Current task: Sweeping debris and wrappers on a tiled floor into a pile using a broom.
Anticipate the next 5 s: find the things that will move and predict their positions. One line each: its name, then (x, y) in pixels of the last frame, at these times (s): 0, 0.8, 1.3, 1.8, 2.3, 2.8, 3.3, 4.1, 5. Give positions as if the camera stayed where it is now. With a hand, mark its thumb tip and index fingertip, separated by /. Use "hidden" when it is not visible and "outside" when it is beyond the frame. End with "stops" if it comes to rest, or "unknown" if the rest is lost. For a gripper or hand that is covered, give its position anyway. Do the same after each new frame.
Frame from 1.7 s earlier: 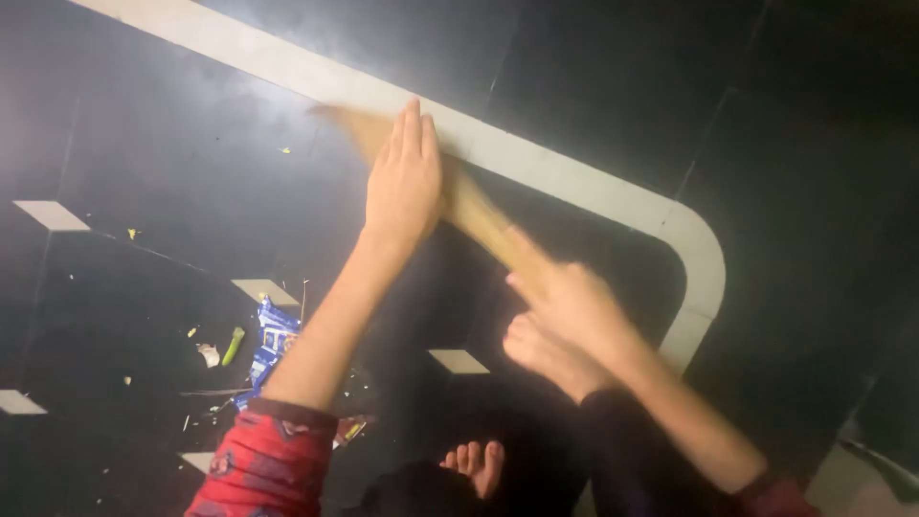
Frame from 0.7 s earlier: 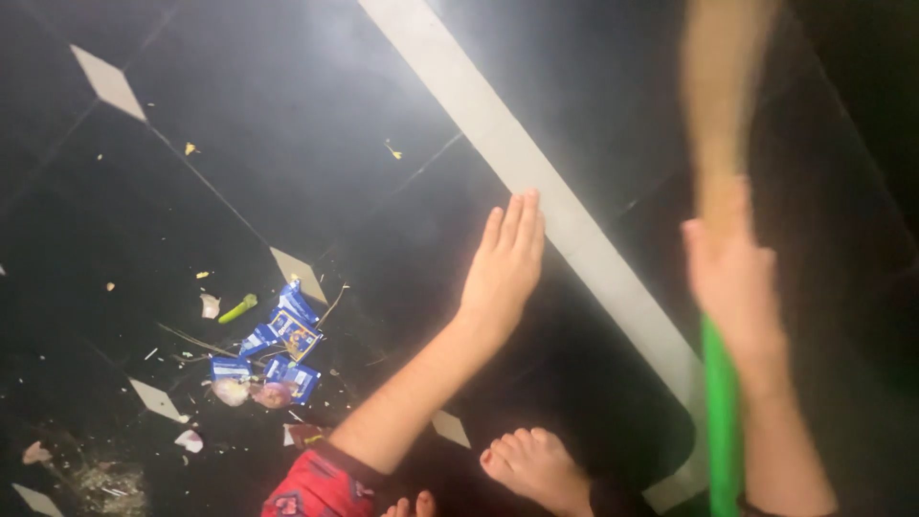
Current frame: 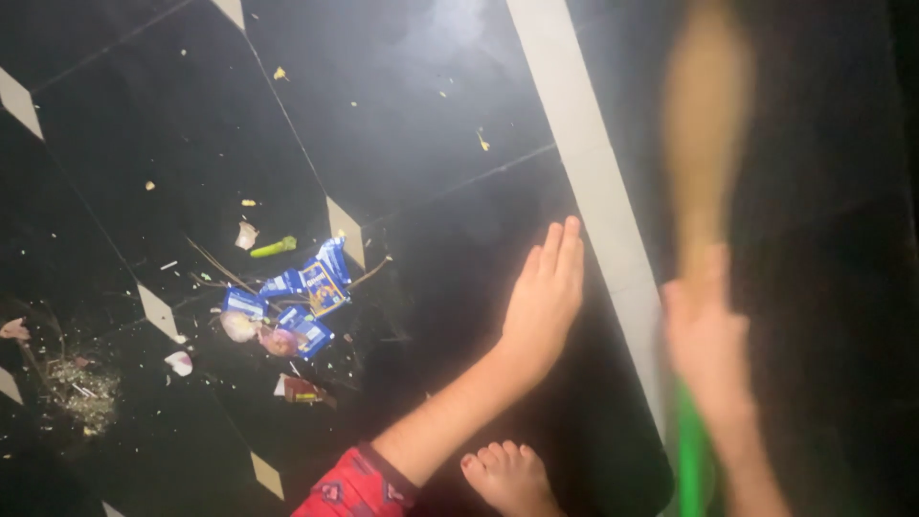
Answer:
grass broom with green handle: (701, 273) (623, 274) (611, 326) (618, 345) (543, 380) (521, 392) (340, 319) (280, 353) (437, 370)
left hand: (557, 284)/(568, 235) (574, 273)/(574, 237) (358, 313)/(348, 274) (328, 390)/(330, 371) (387, 408)/(390, 374) (391, 393)/(389, 357) (260, 439)/(209, 407) (248, 411)/(203, 407) (398, 437)/(350, 439)
right hand: (670, 289)/(720, 246) (603, 288)/(632, 233) (591, 346)/(618, 291) (590, 363)/(619, 309) (532, 401)/(544, 341) (507, 402)/(520, 343) (319, 337)/(286, 246) (305, 371)/(241, 365) (463, 376)/(404, 417)

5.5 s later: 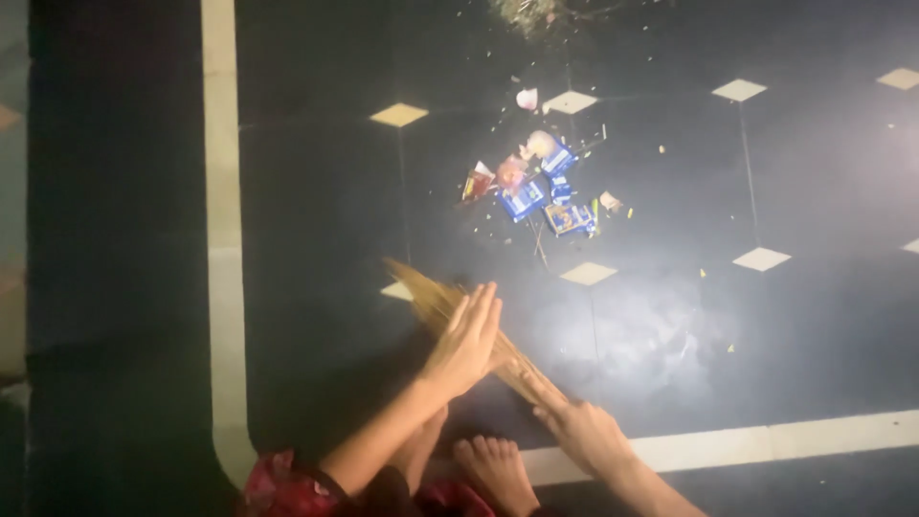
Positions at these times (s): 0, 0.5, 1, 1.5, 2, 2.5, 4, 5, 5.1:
grass broom with green handle: (551, 402) (598, 374) (592, 386) (609, 317) (787, 198) (618, 252) (519, 316) (593, 328) (542, 323)
blue and gold wrapper: (569, 217) (569, 217) (569, 217) (577, 215) (703, 132) stops
brown wrapper: (478, 181) (478, 181) (458, 200) (487, 163) (678, 121) stops
pink onion peel: hidden hidden (491, 185) (503, 156) (562, 107) stops
left hand: (519, 367)/(499, 303) (485, 323)/(471, 281) (537, 333)/(534, 292) (491, 324)/(485, 283) (482, 319)/(476, 281) (450, 305)/(436, 267) (405, 261)/(382, 224) (437, 264)/(419, 227) (429, 260)/(409, 223)
right hand: (537, 416)/(530, 377) (592, 390)/(587, 351) (573, 398)/(567, 362) (599, 324)/(599, 290) (769, 196)/(805, 157) (598, 258)/(626, 216) (506, 328)/(507, 283) (470, 460)/(464, 448) (495, 406)/(492, 382)

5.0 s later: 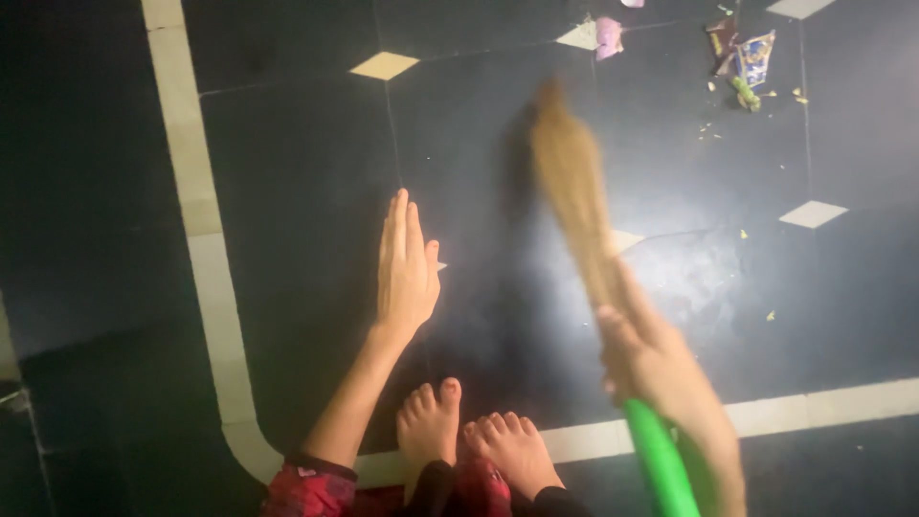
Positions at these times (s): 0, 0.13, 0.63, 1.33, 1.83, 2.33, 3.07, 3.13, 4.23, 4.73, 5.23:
grass broom with green handle: (610, 294) (556, 298) (492, 336) (505, 331) (666, 319) (479, 338) (510, 285) (496, 281) (579, 216) (502, 231) (513, 207)
blue and gold wrapper: (754, 57) (754, 57) (754, 57) (754, 57) (754, 57) (754, 57) (754, 57) (754, 57) (754, 57) (754, 57) (805, 55)
green vegetable stem: (745, 93) (745, 93) (745, 93) (745, 93) (745, 93) (745, 93) (745, 93) (745, 93) (745, 93) (745, 93) (752, 72)
brown wrapper: (722, 40) (722, 40) (722, 40) (722, 40) (722, 40) (722, 40) (722, 40) (722, 40) (722, 40) (722, 40) (739, 17)
pink onion peel: (607, 37) (607, 37) (607, 37) (607, 37) (607, 37) (607, 37) (607, 37) (607, 37) (607, 37) (607, 37) outside
white-pink peel: (564, 17) (564, 17) (564, 17) (564, 17) (564, 17) (564, 17) (564, 17) (564, 17) (564, 17) (564, 17) outside
left hand: (434, 241)/(409, 200) (424, 237)/(397, 197) (446, 217)/(426, 179) (425, 205)/(407, 166) (403, 212)/(398, 181) (364, 216)/(357, 185) (432, 153)/(460, 159) (419, 138)/(450, 149) (420, 192)/(403, 167) (419, 161)/(415, 114) (405, 150)/(397, 106)
right hand: (483, 438)/(476, 426) (506, 389)/(502, 364) (445, 298)/(442, 231) (467, 286)/(453, 277) (484, 422)/(482, 418) (428, 294)/(429, 241) (448, 224)/(448, 150) (423, 221)/(429, 161) (566, 221)/(572, 186) (496, 244)/(491, 207) (500, 225)/(501, 191)

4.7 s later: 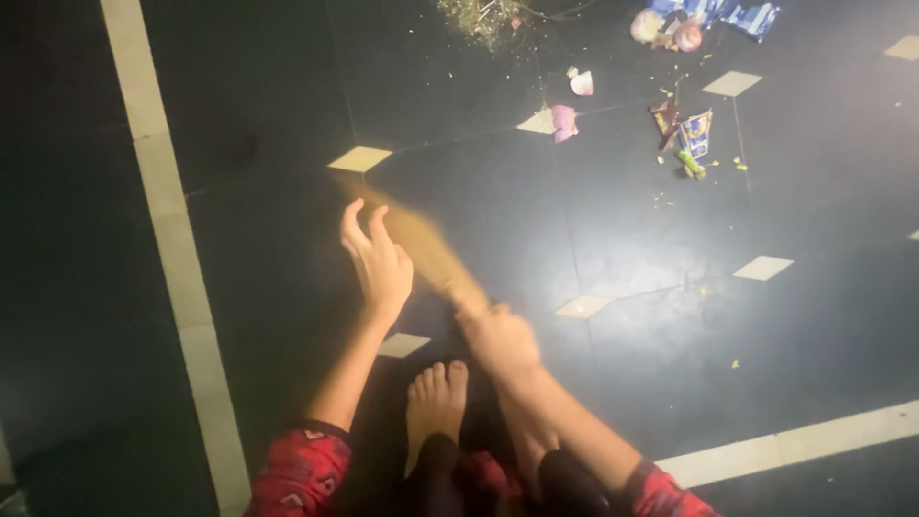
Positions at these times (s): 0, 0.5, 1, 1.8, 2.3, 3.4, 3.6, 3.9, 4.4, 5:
grass broom with green handle: (471, 302) (478, 283) (567, 260) (572, 228) (434, 248) (547, 194) (488, 207) (476, 247) (397, 239) (650, 224)
blue and gold wrapper: (695, 134) (718, 145) (725, 152) stops
pink onion peel: (563, 122) (762, 70) (777, 77) stops
white-pink peel: (582, 83) (681, 57) (683, 66) stops
heap of dust and crumbs: (481, 17) (481, 17) (481, 17) (481, 17) (481, 17) outside outside outside outside (636, 9)
left hand: (389, 246)/(382, 208) (374, 242)/(364, 205) (353, 258)/(341, 223) (385, 236)/(363, 214) (369, 204)/(342, 171) (495, 190)/(489, 186) (459, 160)/(483, 181) (426, 171)/(468, 187) (310, 151)/(298, 152) (363, 134)/(349, 104)
right hand: (467, 314)/(459, 280) (468, 300)/(466, 269) (544, 269)/(556, 234) (554, 233)/(571, 196) (421, 259)/(415, 221) (527, 212)/(543, 161) (482, 232)/(491, 175) (458, 267)/(489, 204) (394, 247)/(406, 203) (637, 216)/(680, 195)

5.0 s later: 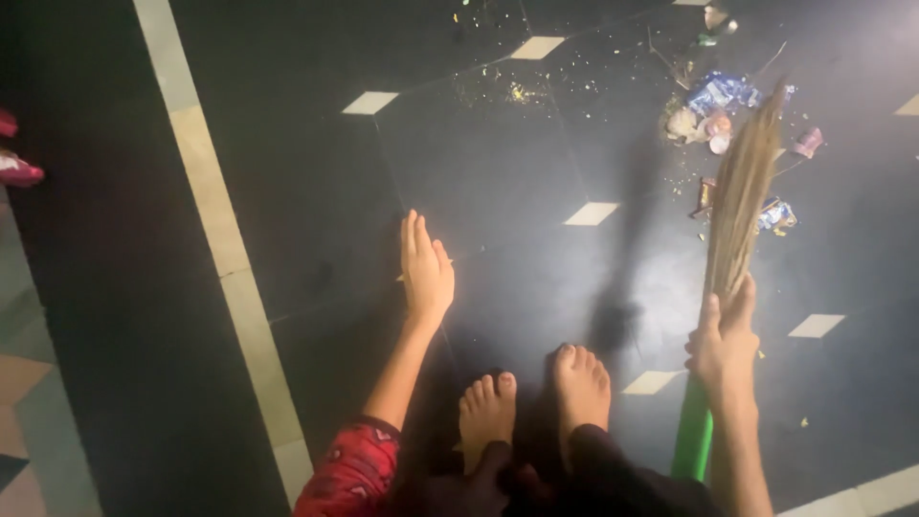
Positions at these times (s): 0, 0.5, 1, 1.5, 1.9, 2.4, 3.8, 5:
grass broom with green handle: (722, 304) (700, 267) (472, 302) (619, 279) (525, 315) (666, 264) (419, 280) (636, 254)
left hand: (434, 241)/(418, 215) (402, 243)/(385, 223) (385, 252)/(363, 238) (365, 263)/(352, 249) (372, 250)/(360, 235) (376, 259)/(364, 244) (357, 245)/(333, 224) (379, 262)/(354, 239)
right hand: (710, 300)/(747, 274) (685, 266)/(717, 235) (468, 312)/(469, 270) (610, 281)/(630, 253) (524, 325)/(533, 283) (651, 272)/(678, 236) (416, 285)/(412, 244) (622, 253)/(642, 225)

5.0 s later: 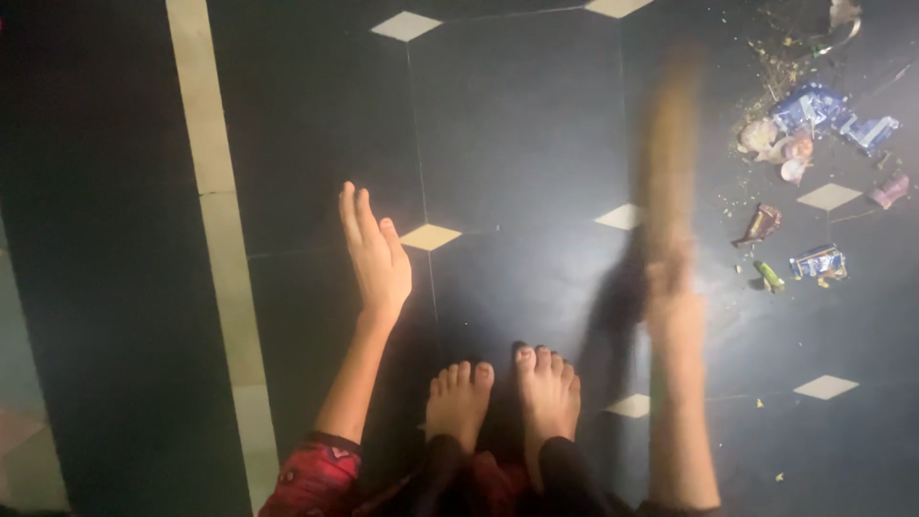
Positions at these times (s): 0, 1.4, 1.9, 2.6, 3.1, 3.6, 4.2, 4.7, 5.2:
grass broom with green handle: (668, 273) (644, 254) (508, 238) (505, 195) (507, 198) (534, 198) (494, 137) (568, 156) (502, 154)
left hand: (384, 220)/(361, 188) (446, 249)/(424, 208) (449, 189)/(434, 151) (432, 192)/(406, 146) (450, 186)/(420, 117) (486, 142)/(432, 84) (471, 140)/(438, 81) (475, 147)/(436, 93) (466, 41)/outside
right hand: (652, 269)/(683, 243) (629, 260)/(660, 229) (495, 240)/(522, 193) (495, 191)/(513, 151) (499, 197)/(512, 156) (528, 201)/(547, 165) (484, 139)/(506, 95) (560, 161)/(581, 130) (500, 160)/(515, 123)

